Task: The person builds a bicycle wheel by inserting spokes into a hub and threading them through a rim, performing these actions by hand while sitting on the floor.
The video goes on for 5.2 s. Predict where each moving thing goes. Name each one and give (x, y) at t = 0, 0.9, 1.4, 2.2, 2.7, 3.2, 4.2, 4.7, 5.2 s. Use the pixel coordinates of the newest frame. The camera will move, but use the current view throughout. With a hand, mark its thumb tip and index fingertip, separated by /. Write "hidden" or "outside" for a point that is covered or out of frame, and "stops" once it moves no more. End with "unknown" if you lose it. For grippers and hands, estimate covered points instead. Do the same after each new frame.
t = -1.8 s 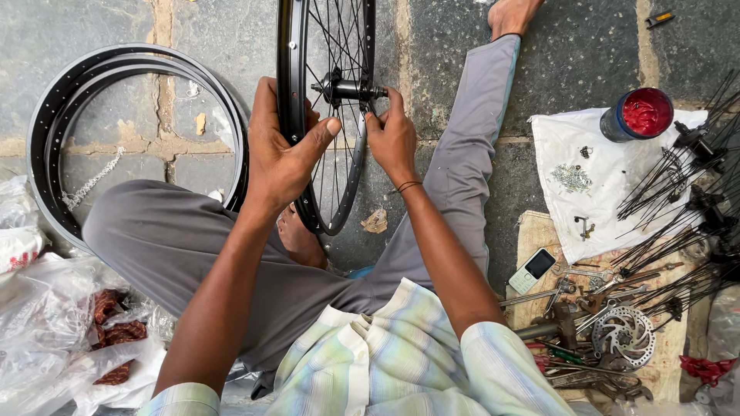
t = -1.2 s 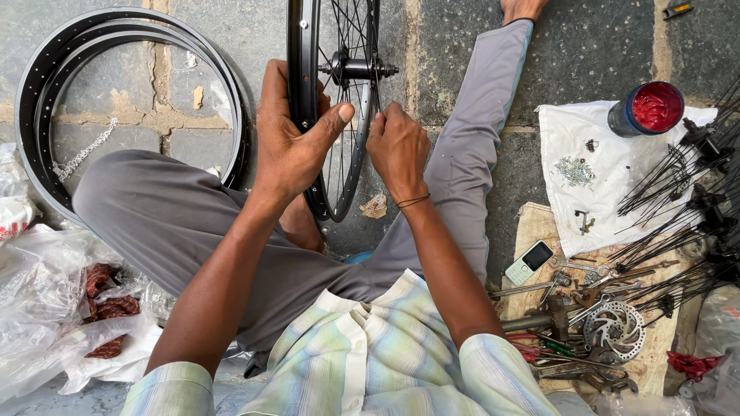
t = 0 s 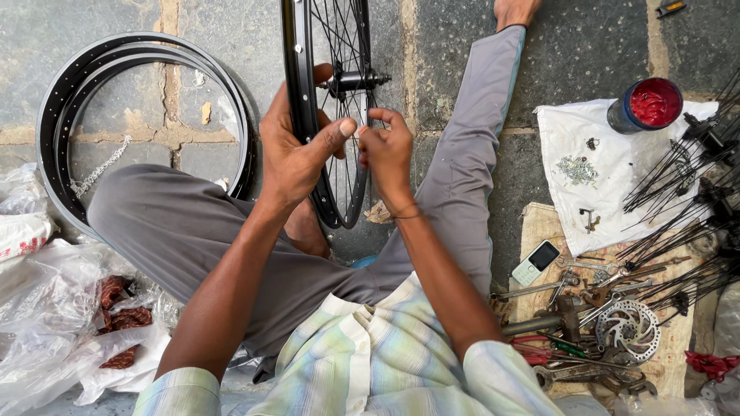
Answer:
black spoked bicycle wheel: (338, 81) (357, 78) (306, 84) (286, 99) (288, 98) (286, 94) (301, 79) (307, 86) (317, 88)
left hand: (352, 122)/(324, 79) (343, 120)/(323, 116) (345, 116)/(318, 99) (332, 117)/(305, 97) (323, 115)/(309, 101) (303, 98)/(303, 108) (274, 99)/(280, 66) (277, 97)/(287, 66) (292, 98)/(281, 71)
right hand: (372, 125)/(372, 124) (580, 202)/(587, 203) (541, 99)/(535, 100) (287, 102)/(265, 72) (284, 114)/(280, 102) (315, 83)/(328, 81) (304, 106)/(295, 91) (304, 97)/(291, 90) (320, 86)/(301, 78)

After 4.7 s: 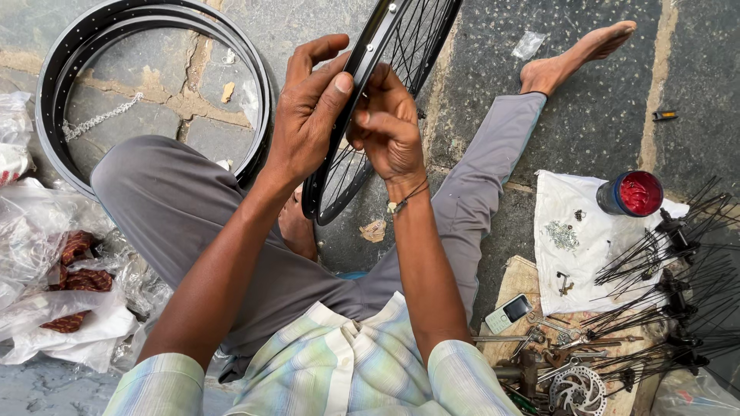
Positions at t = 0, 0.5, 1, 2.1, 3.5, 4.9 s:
black spoked bicycle wheel: (376, 81) (381, 85) (391, 98) (387, 111) (371, 108) (370, 93)
left hand: (347, 83)/(361, 55) (359, 89)/(351, 58) (394, 121)/(374, 91) (405, 177)/(389, 131) (380, 128)/(380, 105) (356, 110)/(357, 78)
right hand: (368, 91)/(354, 79) (384, 84)/(365, 71) (392, 101)/(393, 92) (552, 246)/(556, 246) (415, 114)/(420, 104) (377, 117)/(365, 94)

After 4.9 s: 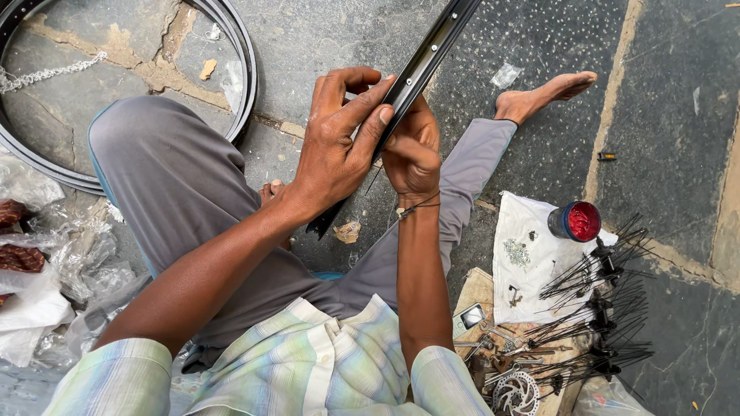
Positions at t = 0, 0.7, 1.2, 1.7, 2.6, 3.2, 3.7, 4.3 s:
black spoked bicycle wheel: (399, 98) (409, 111) (411, 107) (418, 113) (423, 118) (422, 118) (424, 117) (432, 122)
left hand: (389, 113)/(394, 81) (391, 129)/(380, 96) (424, 145)/(399, 95) (426, 154)/(401, 102) (430, 153)/(409, 106) (428, 154)/(407, 105) (426, 153)/(407, 108) (433, 152)/(418, 105)
right hand: (399, 123)/(389, 97) (402, 144)/(410, 96) (392, 161)/(384, 156) (373, 127)/(374, 145) (372, 134)/(376, 146) (388, 164)/(396, 158) (393, 168)/(422, 147) (395, 145)/(412, 141)

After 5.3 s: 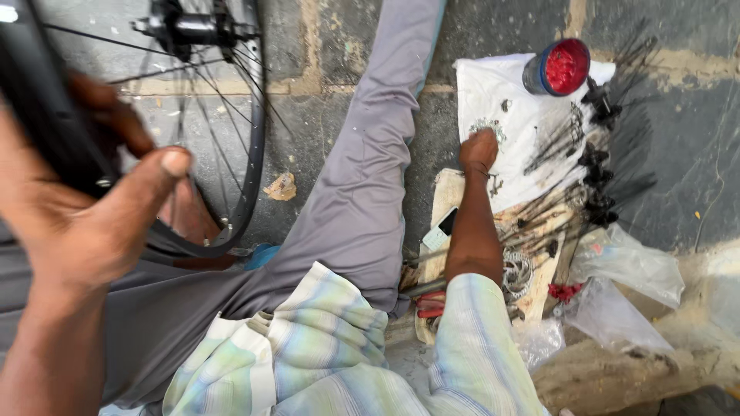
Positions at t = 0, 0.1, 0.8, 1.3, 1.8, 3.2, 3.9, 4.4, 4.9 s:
black spoked bicycle wheel: (162, 64) (133, 59) (76, 96) (71, 88) (82, 90) (117, 95) (172, 55) (179, 85) (172, 89)
left hand: (177, 150)/(112, 102) (189, 161)/(119, 109) (188, 161)/(120, 117) (179, 145)/(122, 111) (173, 140)/(123, 108) (88, 121)/(51, 31) (156, 163)/(45, 64) (207, 115)/(144, 61) (169, 146)/(144, 136)
right hand: (473, 133)/(477, 136) (471, 133)/(478, 136) (101, 140)/(33, 86) (88, 134)/(48, 109) (72, 138)/(69, 123) (155, 100)/(123, 80) (213, 63)/(200, 30) (330, 81)/(337, 55) (477, 133)/(481, 132)

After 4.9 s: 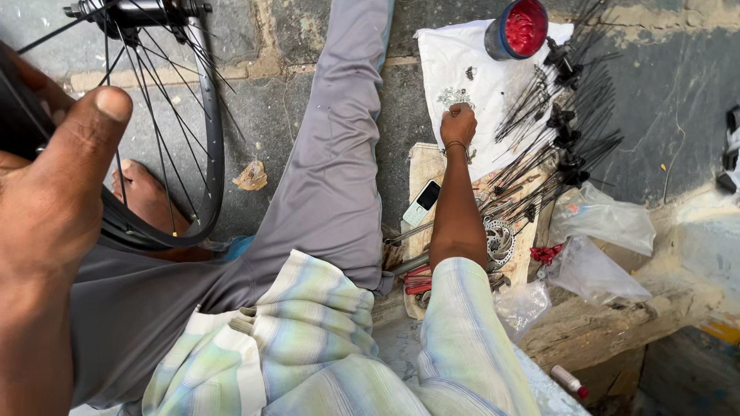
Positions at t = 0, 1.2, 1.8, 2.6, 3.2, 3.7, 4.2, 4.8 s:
black spoked bicycle wheel: (121, 52) (14, 74) outside outside outside (54, 27) (69, 19) (84, 32)
left hand: (123, 117)/(92, 106) (159, 118)/(55, 80) outside/(1, 53) outside outside (100, 45)/(39, 37) (151, 86)/(29, 6) (161, 98)/outside
right hand: (449, 112)/(452, 111) (26, 88)/outside (19, 47)/(19, 11) (64, 53)/(16, 20) (59, 65)/outside (197, 85)/(188, 88) (160, 55)/(180, 46) (210, 68)/(208, 49)

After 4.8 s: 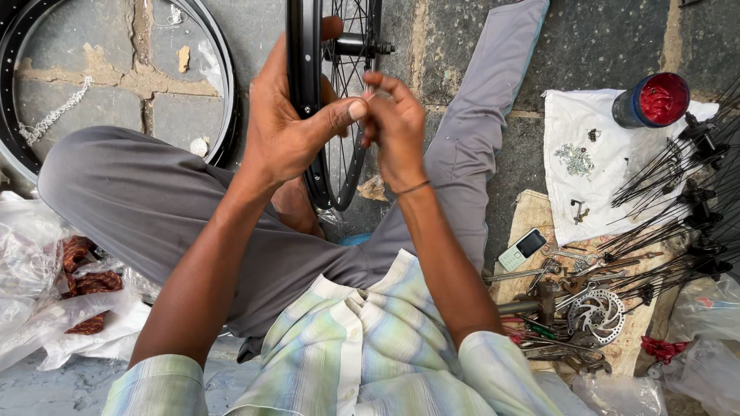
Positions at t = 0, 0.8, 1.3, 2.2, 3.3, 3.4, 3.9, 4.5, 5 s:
black spoked bicycle wheel: (338, 51) (340, 50) (310, 53) (281, 63) (290, 31) (295, 28) (297, 23) (295, 25) (292, 28)
left hand: (367, 101)/(340, 31) (330, 109)/(306, 83) (367, 115)/(337, 63) (344, 113)/(311, 71) (281, 59)/(270, 3) (288, 59)/(279, 5) (284, 59)/(278, 3) (283, 56)/outside (289, 33)/outside
right hand: (376, 93)/(376, 80) (571, 166)/(576, 162) (569, 106)/(568, 109) (298, 77)/(283, 44) (350, 70)/(323, 52) (351, 68)/(326, 46) (345, 61)/(321, 36) (338, 57)/(313, 35) (336, 39)/(316, 11)

